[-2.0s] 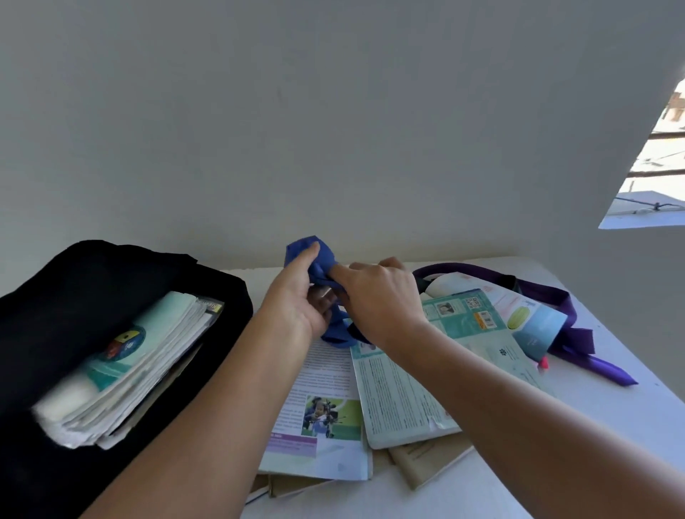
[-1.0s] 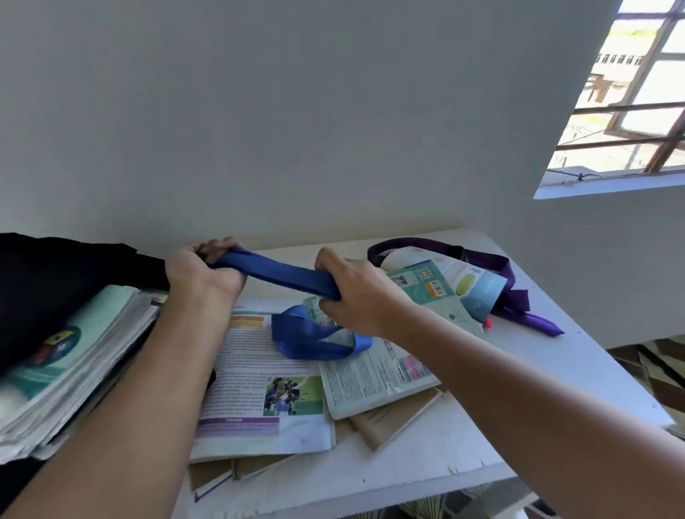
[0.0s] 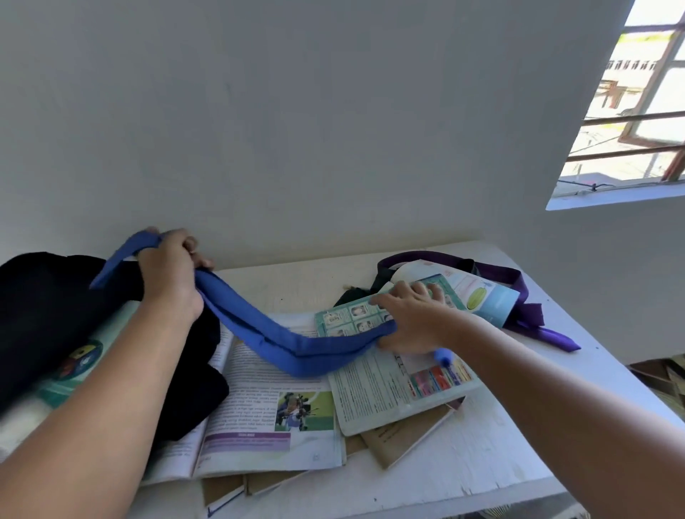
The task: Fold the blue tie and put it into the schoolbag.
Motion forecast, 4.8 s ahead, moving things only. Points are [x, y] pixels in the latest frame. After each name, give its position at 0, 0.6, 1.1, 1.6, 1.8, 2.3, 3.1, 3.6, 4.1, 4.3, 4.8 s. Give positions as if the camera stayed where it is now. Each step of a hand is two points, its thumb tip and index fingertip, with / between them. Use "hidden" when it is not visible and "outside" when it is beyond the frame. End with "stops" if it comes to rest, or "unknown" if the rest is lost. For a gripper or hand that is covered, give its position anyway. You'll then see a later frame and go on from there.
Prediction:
blue necktie: [289, 348] [309, 358] [300, 359] [306, 359] [305, 360] [307, 355] [314, 354] [306, 350] [282, 329] [277, 330] [283, 341]
left hand: [185, 238]/[172, 232] [329, 274]/[335, 281] [287, 242]/[295, 244] [246, 238]/[280, 245] [268, 259]/[269, 253] [292, 265]/[307, 240] [315, 266]/[333, 249] [300, 233]/[317, 234] [257, 206]/[281, 200] [239, 199]/[264, 193] [273, 242]/[293, 236]
right hand: [375, 342]/[370, 299] [315, 258]/[304, 260] [333, 229]/[310, 236] [315, 255]/[313, 249] [311, 257]/[309, 246] [315, 239]/[314, 232] [321, 236]/[317, 214] [307, 244]/[290, 239] [281, 260]/[286, 274] [267, 271]/[265, 273] [265, 273]/[266, 277]

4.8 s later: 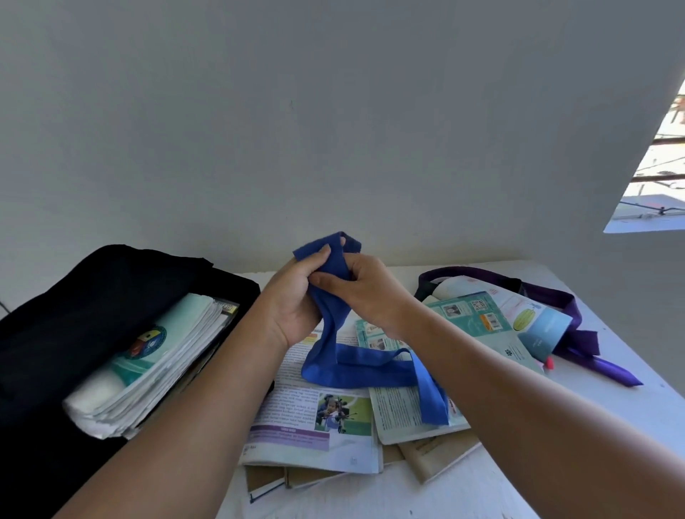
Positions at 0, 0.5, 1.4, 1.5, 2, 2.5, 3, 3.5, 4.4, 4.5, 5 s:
blue necktie: [330, 342] [310, 276] [340, 355] [340, 354] [339, 284] [305, 260] [375, 220] [355, 228] [376, 254] [380, 249] [374, 249]
left hand: [327, 248]/[345, 244] [206, 204]/[194, 199] [357, 250]/[359, 261] [357, 253]/[354, 264] [311, 320]/[323, 322] [296, 175]/[311, 159] [367, 215]/[380, 178] [323, 233]/[338, 235] [360, 248]/[377, 243] [350, 235]/[363, 230] [386, 266]/[388, 273]
right hand: [317, 277]/[317, 281] [392, 322]/[382, 320] [358, 238]/[349, 242] [357, 235]/[346, 237] [394, 225]/[395, 215] [396, 305]/[377, 269] [377, 214]/[372, 226] [371, 238]/[384, 252] [377, 184]/[367, 188] [374, 188]/[364, 194] [391, 186]/[387, 188]

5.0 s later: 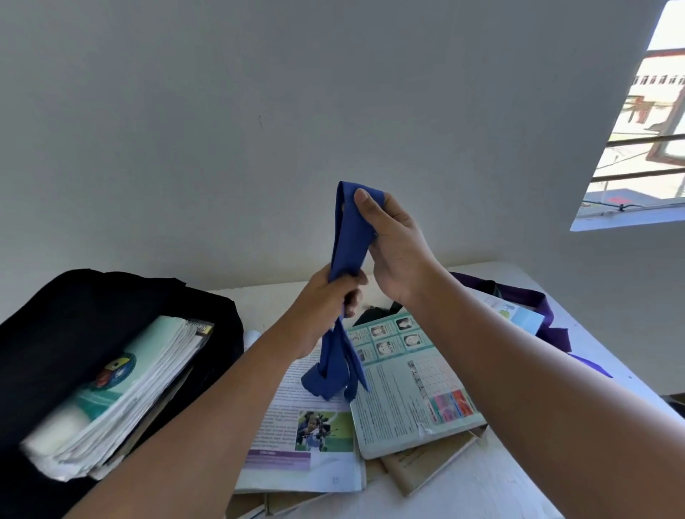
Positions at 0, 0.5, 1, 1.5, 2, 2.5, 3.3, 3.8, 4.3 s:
blue necktie: [346, 262] [322, 249] [339, 265] [331, 260] [324, 294] [333, 311] [325, 324] [206, 322] [99, 358]
left hand: [359, 279]/[362, 285] [310, 248]/[320, 235] [352, 263]/[342, 237] [315, 296]/[325, 289] [307, 251]/[325, 240] [338, 261]/[363, 258] [329, 295]/[332, 290] [200, 283]/[209, 273] [97, 312]/[108, 305]
right hand: [358, 199]/[354, 202] [376, 247]/[369, 266] [335, 239]/[354, 263] [343, 231]/[366, 254] [334, 289]/[332, 272] [325, 302]/[327, 265] [314, 319]/[318, 307] [255, 289]/[260, 291] [165, 319]/[167, 320]

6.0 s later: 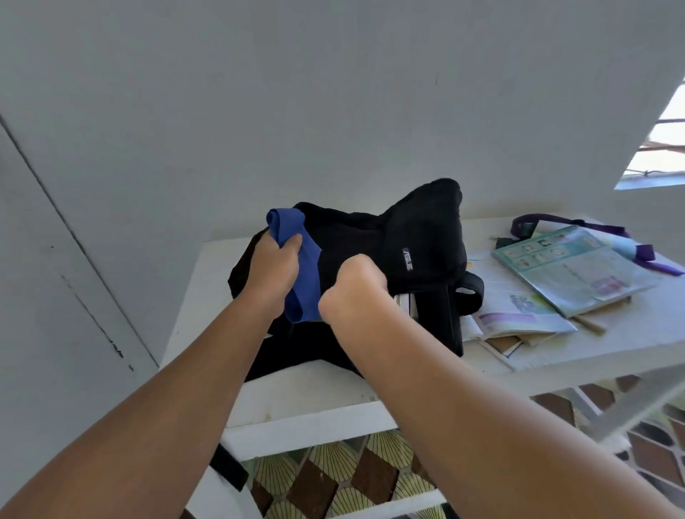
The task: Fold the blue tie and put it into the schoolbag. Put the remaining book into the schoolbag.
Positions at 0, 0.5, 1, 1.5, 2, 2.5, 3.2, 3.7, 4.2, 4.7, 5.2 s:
blue necktie: [300, 265] [306, 271] [364, 252] [331, 310] [332, 263] hidden hidden hidden hidden hidden hidden
black backpack: [359, 262] [372, 288] [372, 288] [363, 286] [358, 291] [362, 291] [352, 294] [320, 291] [335, 291] [328, 257] [328, 257]
left hand: [298, 237]/[297, 232] [312, 239]/[322, 241] [312, 281]/[320, 267] [317, 232]/[318, 232] [325, 218]/[323, 222] [315, 250]/[316, 249] [376, 259]/[379, 270] [243, 249]/[208, 257] [361, 219]/[356, 215] [512, 249]/[507, 245] [535, 289]/[514, 270]

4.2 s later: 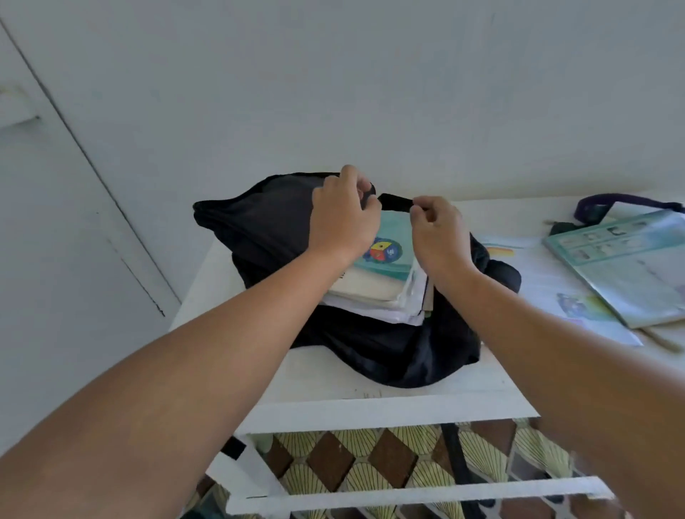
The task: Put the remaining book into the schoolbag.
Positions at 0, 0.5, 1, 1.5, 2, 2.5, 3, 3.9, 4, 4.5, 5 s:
black backpack: [342, 273] [340, 236] [340, 236] [340, 236] [340, 236] [340, 236] [340, 236] [340, 236] [340, 236] [345, 262] [349, 252]
teal OMG Modul workbook: [632, 265] [632, 265] [657, 271] [649, 274] [644, 271] outside outside [681, 276] outside stops
Bahasa Melayu Tingkatan 1 textbook: [546, 291] [546, 291] [546, 291] [546, 291] [546, 291] [546, 291] [546, 291] [546, 291] [546, 291] [507, 289] [508, 274]
left hand: [369, 194]/[365, 189] [566, 237]/[559, 231] [592, 288]/[568, 262] [601, 288]/[564, 261] [599, 288]/[568, 270] [624, 175]/[615, 235] [647, 194]/[659, 187] [567, 264]/[549, 250] [529, 266]/[522, 256] [466, 262]/[472, 246] [447, 249]/[451, 236]
right hand: [417, 205]/[413, 199] [595, 234]/[586, 229] [602, 256]/[599, 250] [642, 239]/[649, 227] [660, 246]/outside outside outside/[684, 171] [647, 240]/[647, 214] [613, 251]/[603, 232] [487, 352]/[464, 303] [546, 265]/[525, 248]

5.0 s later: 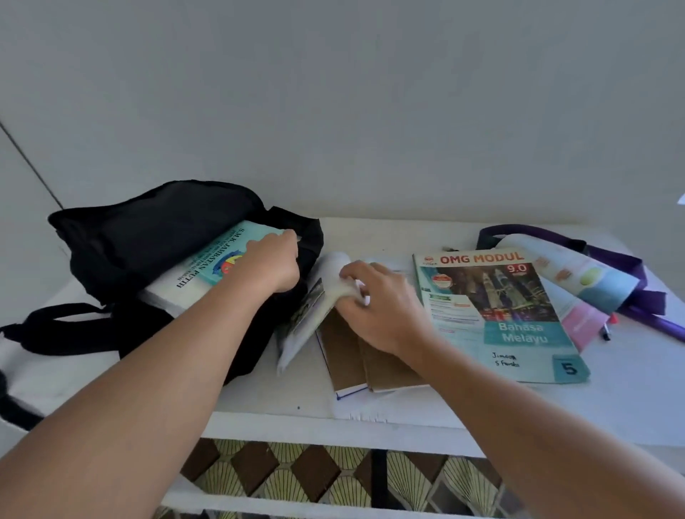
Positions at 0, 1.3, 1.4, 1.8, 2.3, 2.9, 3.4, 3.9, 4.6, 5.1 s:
black backpack: [182, 262] [255, 261] stops
teal OMG Modul workbook: [498, 312] [498, 312] [498, 312] [498, 312] [510, 346] [538, 239] [478, 358] [474, 364] stops
Bahasa Melayu Tingkatan 1 textbook: [326, 300] [388, 227] [411, 238] [499, 319] [497, 334] [445, 256] [406, 321] [413, 323] stops
small thick book with colourful pages: [567, 287] [567, 287] [567, 287] [567, 287] [567, 287] [567, 287] [567, 287] [556, 292] [562, 296] [536, 302]
left hand: [278, 268]/[292, 256] [342, 212]/[343, 206] [358, 230]/[362, 222] [453, 317]/[446, 307] [452, 304]/[440, 293] [410, 260]/[395, 245] [393, 307]/[363, 264] [484, 331]/[470, 287] [487, 332]/[468, 289] [483, 326]/[471, 287]
right hand: [343, 295]/[339, 276] [430, 231]/[407, 255] [444, 227]/[421, 249] [513, 294]/[530, 283] [502, 307]/[518, 307] [458, 248]/[465, 236] [439, 301]/[454, 289] [578, 292]/[585, 287] [593, 298]/[616, 286] [600, 321]/[585, 303]

